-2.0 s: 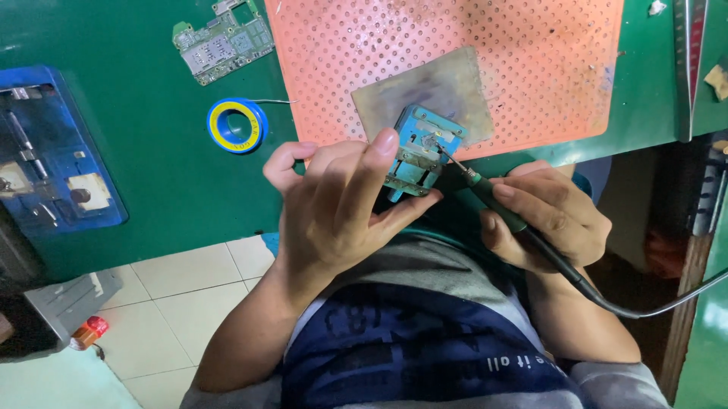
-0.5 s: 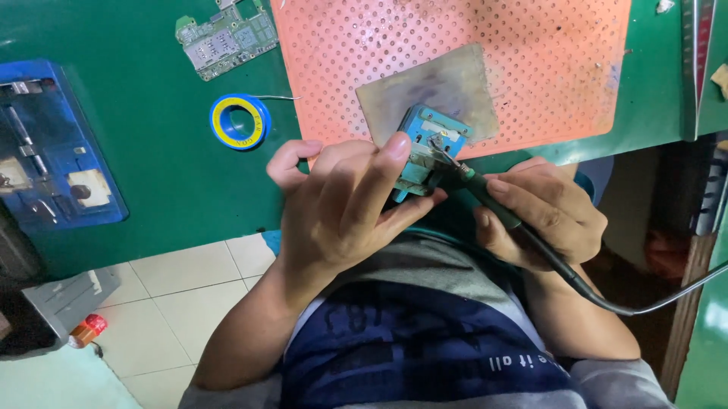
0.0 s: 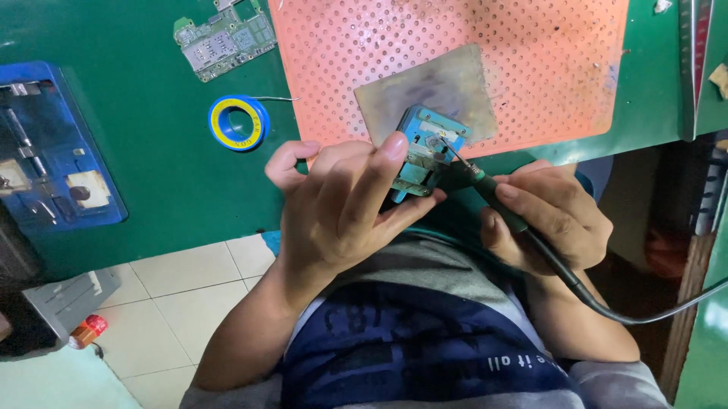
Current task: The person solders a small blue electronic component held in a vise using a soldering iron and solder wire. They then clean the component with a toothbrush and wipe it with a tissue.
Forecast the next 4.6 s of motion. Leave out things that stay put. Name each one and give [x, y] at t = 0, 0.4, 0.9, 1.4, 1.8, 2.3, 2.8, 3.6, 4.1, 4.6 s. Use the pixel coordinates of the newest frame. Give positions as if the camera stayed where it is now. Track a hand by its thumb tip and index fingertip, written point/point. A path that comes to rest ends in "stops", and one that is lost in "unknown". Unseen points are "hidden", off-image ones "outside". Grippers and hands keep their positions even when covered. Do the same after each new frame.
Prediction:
right hand: [485, 212]/[502, 194] [474, 213]/[486, 207] [480, 209]/[490, 206] [478, 205]/[489, 200] [476, 203]/[485, 204] [474, 205]/[482, 206] [470, 206]/[478, 207] [473, 214]/[489, 201] [481, 218]/[495, 195] [489, 216]/[502, 193]

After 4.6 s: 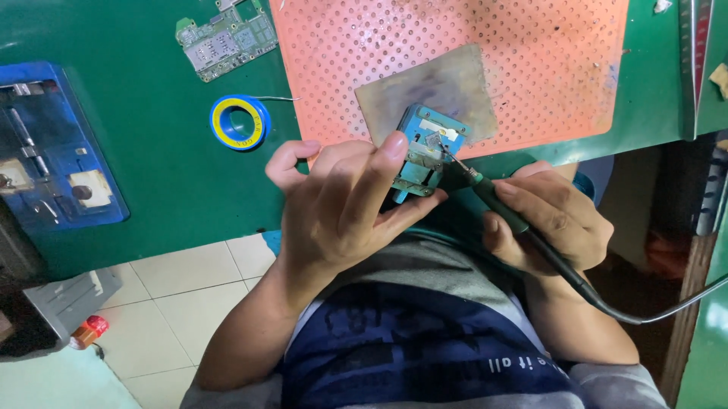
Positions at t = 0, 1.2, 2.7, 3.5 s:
small blue vise: [424, 152] [427, 151] [424, 150] [417, 130]
green-handled soldering iron: [504, 209] [499, 213] [500, 209] [640, 168]
tiny square chip: [435, 141] [438, 139] [435, 139] [450, 126]
left hand: [443, 181]/[395, 145] [445, 182]/[398, 147] [446, 180]/[395, 145] [432, 165]/[370, 138]
right hand: [488, 215]/[501, 193] [475, 215]/[487, 206] [479, 210]/[492, 202] [621, 157]/[647, 135]

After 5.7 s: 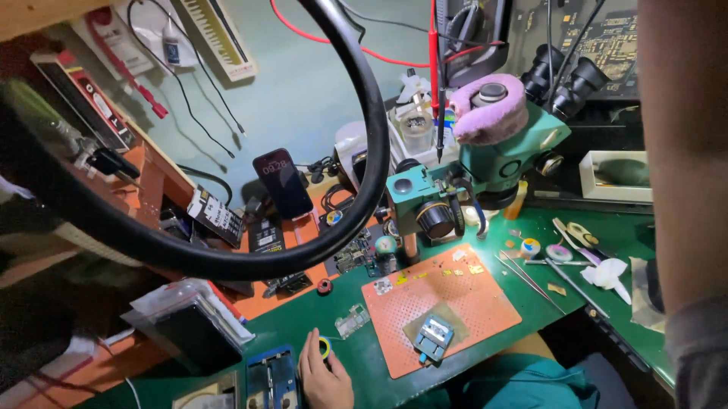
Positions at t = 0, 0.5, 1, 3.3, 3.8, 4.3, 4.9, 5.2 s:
small blue vise: [433, 337] [433, 337] [433, 337] [433, 337] [433, 337] [433, 337] [417, 329] [420, 327]
purple and white toothbrush: [582, 251] [582, 251] [582, 251] hidden hidden hidden [450, 334] [456, 335]
left hand: [326, 351]/[316, 331] [325, 347]/[313, 329] [344, 345]/[334, 329] [352, 339]/[343, 324] [341, 344]/[328, 332] [411, 359]/[390, 336] [427, 343]/[383, 313] [428, 343]/[384, 311]

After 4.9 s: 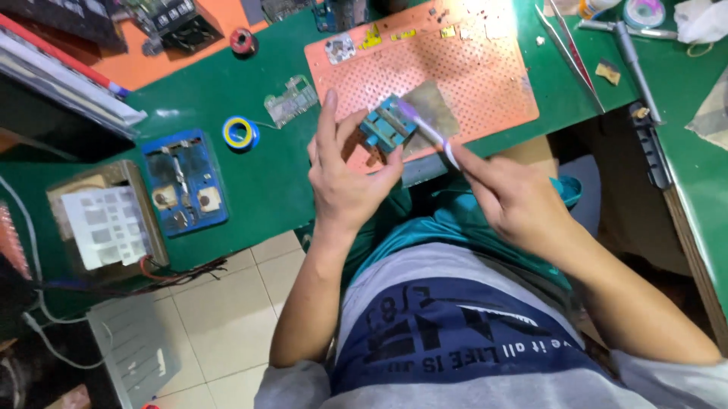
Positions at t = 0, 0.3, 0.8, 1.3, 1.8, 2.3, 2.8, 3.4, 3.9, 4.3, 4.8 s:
small blue vise: [387, 125] [391, 124] [390, 128] [386, 128] [386, 124] [385, 130] [390, 127] [386, 129] [408, 133] [408, 133] [433, 128]
purple and white toothbrush: [441, 141] [453, 144] [442, 143] [434, 127] [447, 145] [421, 136] [442, 146] [451, 143] [491, 115] [535, 112] [547, 117]
left hand: [399, 147]/[330, 97] [399, 147]/[333, 94] [397, 149]/[329, 98] [395, 146]/[327, 107] [392, 145]/[319, 103] [393, 150]/[319, 100] [393, 149]/[315, 105] [392, 150]/[319, 103] [390, 142]/[363, 104] [370, 87]/[367, 89] [442, 105]/[438, 90]
right hand: [469, 177]/[452, 154] [477, 179]/[454, 155] [471, 179]/[445, 155] [478, 184]/[442, 134] [484, 190]/[453, 150] [453, 169]/[432, 148] [488, 189]/[452, 155] [504, 187]/[468, 150] [524, 165]/[504, 128] [547, 167]/[538, 137] [547, 173]/[540, 142]

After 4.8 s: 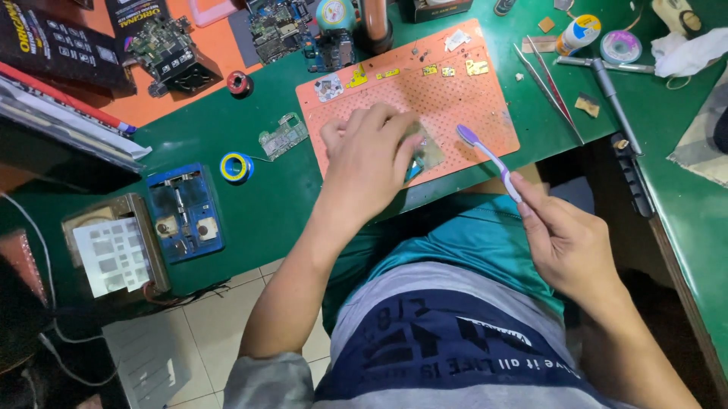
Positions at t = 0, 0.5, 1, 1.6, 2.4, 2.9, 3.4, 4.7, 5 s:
small blue vise: [409, 168] [381, 168] [347, 169] stops
purple and white toothbrush: [503, 170] [457, 174] [453, 167] [454, 179] [467, 185] hidden hidden [446, 187] [503, 170]
left hand: [419, 145]/[415, 131] [394, 184]/[381, 150] [431, 191]/[414, 156] [435, 193]/[409, 159] [423, 186]/[411, 168] [424, 151]/[412, 155] [393, 183]/[384, 188] [392, 167]/[385, 177] [398, 165]/[384, 165]
right hand: [522, 208]/[514, 179] [484, 215]/[467, 177] [484, 212]/[464, 176] [484, 215]/[458, 177] [502, 222]/[474, 185] [621, 87]/[616, 100] [630, 68]/[622, 94] [484, 220]/[458, 185] [527, 212]/[516, 179]

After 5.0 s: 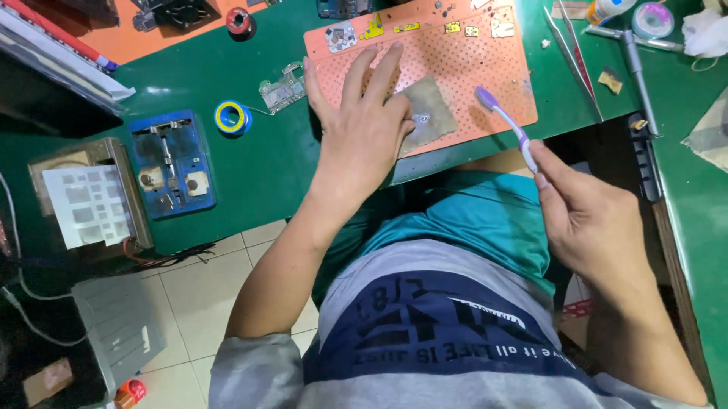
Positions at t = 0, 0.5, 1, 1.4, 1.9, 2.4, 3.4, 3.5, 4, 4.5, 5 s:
small blue vise: [367, 116] [367, 116] [367, 116] [349, 121] [346, 126] [358, 126] [395, 127] [394, 126] [391, 128] [375, 126] [344, 141]
purple and white toothbrush: [522, 137] [456, 134] [459, 130] [500, 120] [461, 144] [605, 103] [615, 73] [615, 71] [625, 71] stops
crumpled white tissue: [705, 34] [705, 34] [705, 34] [705, 34] [705, 34] [705, 34] [705, 34] [705, 34] [696, 41] outside hidden
left hand: [411, 126]/[398, 124] [416, 119]/[402, 123] [407, 122]/[399, 130] [372, 151]/[333, 120] [375, 146]/[316, 97] [373, 149]/[306, 115] [389, 151]/[340, 92] [389, 151]/[339, 92] [389, 154]/[337, 100] [386, 152]/[332, 91] [378, 155]/[326, 87]
right hand: [542, 183]/[534, 148] [484, 170]/[471, 132] [479, 176]/[464, 133] [516, 163]/[505, 127] [482, 180]/[466, 140] [606, 153]/[625, 125] [626, 89]/[650, 80] [630, 86]/[648, 80] [699, 41]/outside outside [382, 129]/[367, 113]

